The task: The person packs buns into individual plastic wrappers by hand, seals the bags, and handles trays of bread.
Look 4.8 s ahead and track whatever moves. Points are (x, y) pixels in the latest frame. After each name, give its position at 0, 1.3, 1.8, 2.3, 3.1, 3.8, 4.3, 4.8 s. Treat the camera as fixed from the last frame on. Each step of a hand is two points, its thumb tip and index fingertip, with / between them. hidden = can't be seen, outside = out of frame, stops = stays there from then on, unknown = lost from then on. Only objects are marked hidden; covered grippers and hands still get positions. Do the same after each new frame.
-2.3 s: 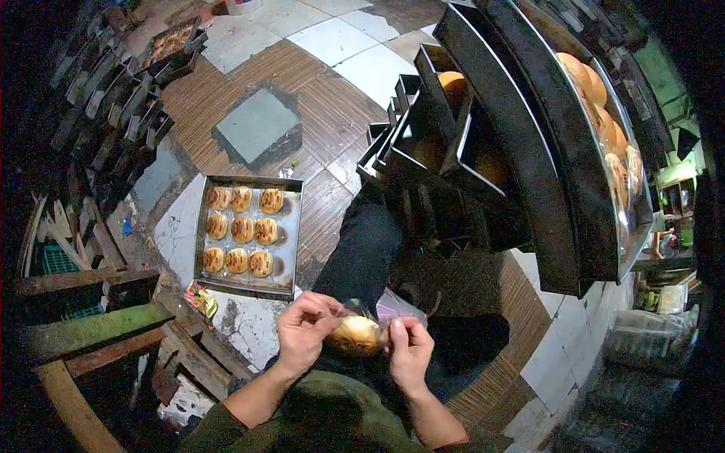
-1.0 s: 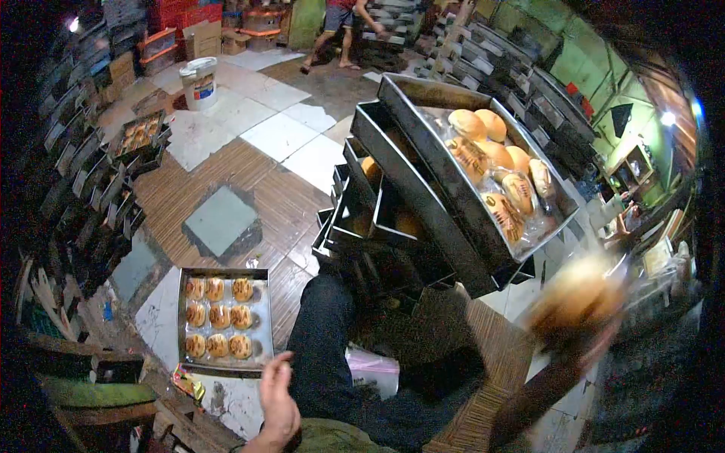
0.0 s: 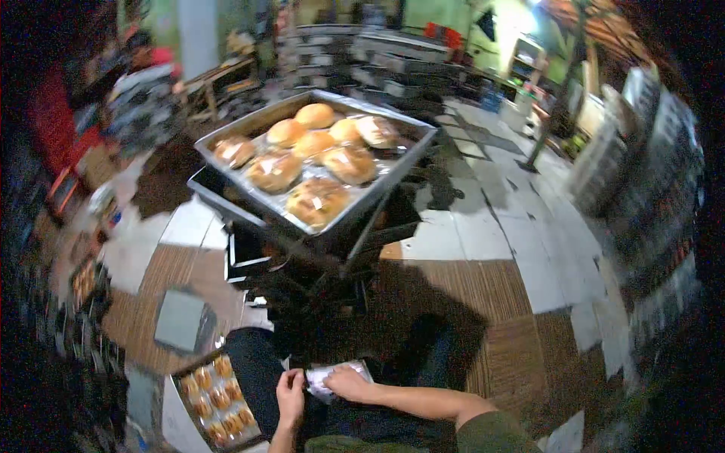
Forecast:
round bun: (285, 133) (289, 136) (296, 115) (441, 358) (359, 361) (362, 345) (388, 333) (299, 371)
clear printed plastic wrapper: hidden (253, 302) (238, 306) (367, 369) (293, 369) (245, 362) (308, 359) (278, 352)
left hand: (302, 374)/(302, 372) (258, 358)/(263, 363) (260, 349)/(268, 354) (335, 378)/(334, 379) (259, 381)/(250, 378) (225, 375)/(234, 377) (279, 371)/(282, 371) (253, 362)/(253, 341)
right hand: (332, 387)/(334, 384) (265, 119)/(282, 126) (279, 102)/(283, 108) (472, 328)/(436, 335) (367, 371)/(361, 347) (374, 337)/(363, 321) (415, 316)/(384, 310) (306, 446)/(300, 386)

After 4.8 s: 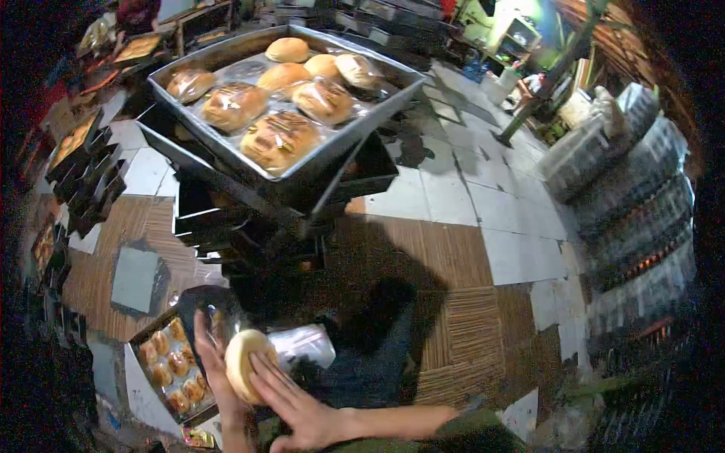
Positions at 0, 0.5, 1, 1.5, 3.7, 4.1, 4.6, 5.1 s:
round bun: (250, 365) (218, 349) (203, 323) (183, 307) (241, 60) stops
clear printed plastic wrapper: (224, 334) (218, 350) (220, 343) (192, 308) (241, 60) stops
clear printed plastic wrapper: hidden hidden hidden hidden hidden hidden (267, 352) (227, 267)
left hand: (198, 343)/(199, 313) (179, 334)/(207, 311) (166, 328)/(182, 301) (178, 316)/(187, 293) (197, 375)/(197, 368) (242, 366)/(241, 360) (267, 374)/(267, 359) (199, 331)/(194, 342)
right hand: (268, 444)/(253, 373) (255, 427)/(231, 392) (255, 383)/(251, 368) (340, 430)/(321, 407) (247, 317)/(234, 298) (289, 367)/(282, 352) (293, 332)/(287, 328) (299, 58)/(288, 51)

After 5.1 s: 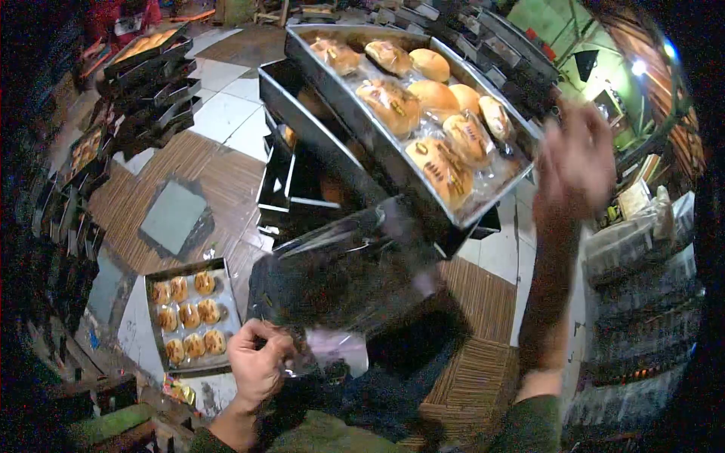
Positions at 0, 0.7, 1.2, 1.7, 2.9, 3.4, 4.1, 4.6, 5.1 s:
round bun: (432, 97) (502, 71) (410, 358) (327, 358) (368, 312) (291, 382) (281, 337) (499, 286) (433, 92)
clear printed plastic wrapper: (346, 277) (320, 264) (359, 314) (341, 360) (368, 287) (296, 375) (281, 336) (505, 283) (433, 92)
left hand: (290, 335)/(279, 344) (275, 319)/(280, 320) (318, 358)/(304, 337) (296, 349)/(296, 299) (242, 344)/(286, 325) (259, 361)/(255, 360) (247, 359)/(246, 368) (235, 369)/(245, 362) (255, 364)/(256, 356)
right hand: (526, 125)/(513, 107) (503, 89)/(479, 70) (422, 398)/(428, 365) (319, 423)/(334, 373) (357, 368)/(380, 294) (297, 357)/(300, 361) (315, 338)/(321, 350) (440, 346)/(455, 249) (331, 358)/(326, 345)

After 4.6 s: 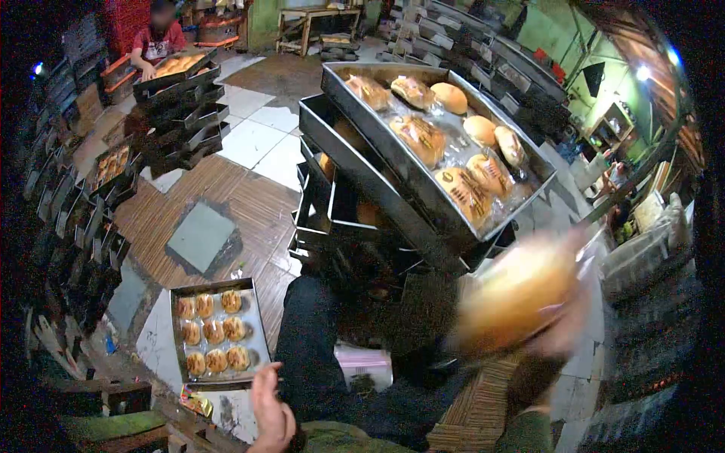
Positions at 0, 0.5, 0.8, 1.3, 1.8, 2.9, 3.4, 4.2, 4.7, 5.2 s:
round bun: (515, 294) (446, 120) stops
round bun: (480, 130) (480, 130) (480, 130) (480, 130) (480, 130) (453, 392) (429, 362) (389, 375) (301, 334) (271, 313)
clear printed plastic wrapper: (521, 292) (446, 120) stops
clear printed plastic wrapper: hidden hidden hidden (390, 343) (331, 294) (392, 396) (352, 379) (391, 367) (311, 351) (283, 330)
left hand: (273, 373)/(283, 368) (290, 370)/(292, 363) (343, 358)/(335, 346) (356, 347)/(353, 344) (283, 297)/(285, 302) (372, 369)/(368, 367) (303, 348)/(305, 354) (412, 419)/(359, 360) (258, 325)/(304, 311) (223, 309)/(267, 286)
right hand: (469, 326)/(478, 252) (359, 372)/(355, 359) (353, 382)/(363, 362) (454, 313)/(453, 309) (482, 95)/(509, 113) (470, 399)/(470, 373) (442, 371)/(433, 338) outside/(363, 400) (329, 398)/(324, 372) (334, 384)/(334, 369)

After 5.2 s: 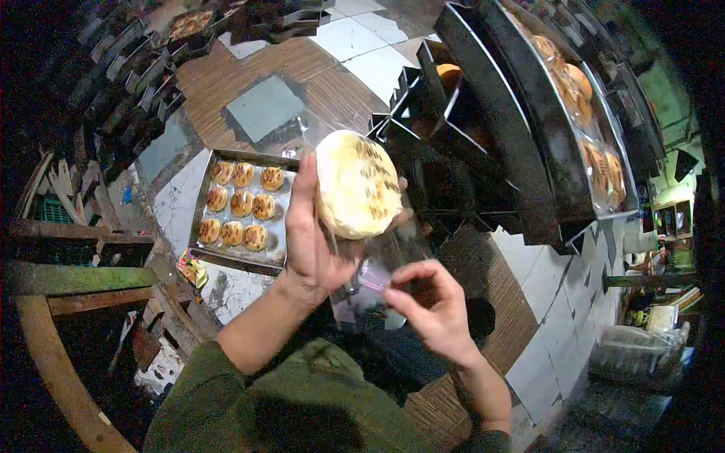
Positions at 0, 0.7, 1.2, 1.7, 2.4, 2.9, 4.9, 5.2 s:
round bun: (356, 185) (349, 296) (333, 295) (344, 310) (342, 277) (347, 287) (597, 123) (597, 123)
clear printed plastic wrapper: (362, 210) (352, 281) (337, 289) (345, 296) (343, 266) (350, 275) (597, 123) (597, 123)
left hand: (300, 154)/(368, 149) (314, 267)/(320, 263) (329, 256)/(320, 247) (339, 261)/(330, 263) (330, 237)/(321, 229) (358, 240)/(351, 240) (323, 249)/(326, 242) (391, 263)/(389, 261)
right hand: (385, 301)/(392, 283) (367, 277)/(379, 256) (364, 277)/(366, 275) (381, 273)/(373, 281) (378, 243)/(376, 248) (395, 251)/(386, 259) (449, 300)/(452, 277) (376, 313)/(381, 297)

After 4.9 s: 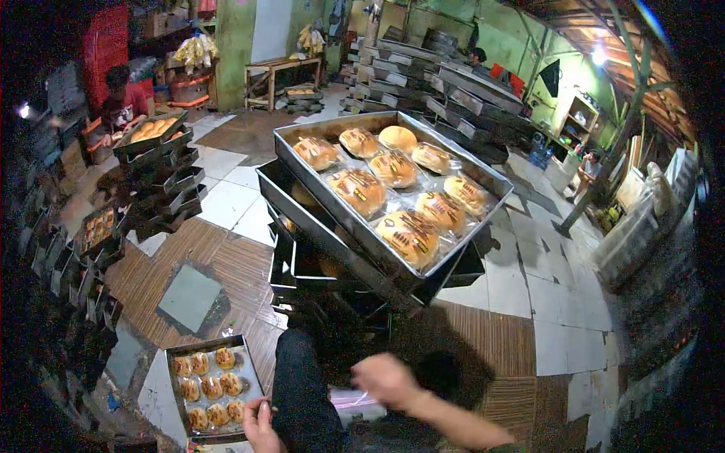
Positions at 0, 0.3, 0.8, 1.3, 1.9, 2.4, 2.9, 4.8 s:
round bun: (398, 139) (398, 139) (398, 139) (398, 139) (388, 112) (451, 392) (363, 385) (264, 356)
clear printed plastic wrapper: hidden hidden (358, 388) (298, 343) (285, 345) (398, 409) (371, 386) (282, 374)
left hand: (265, 403)/(266, 397) (325, 388)/(325, 387) (333, 399)/(331, 397) (282, 362)/(285, 368) (270, 360)/(276, 360) (375, 410)/(372, 395) (356, 417)/(363, 391) (234, 361)/(246, 334)
right hand: (379, 391)/(371, 374) (351, 424)/(347, 412) (398, 369)/(394, 361) (391, 99)/(402, 108) (388, 107)/(390, 108) (463, 420)/(467, 364) outside/(347, 426) (327, 408)/(322, 400)

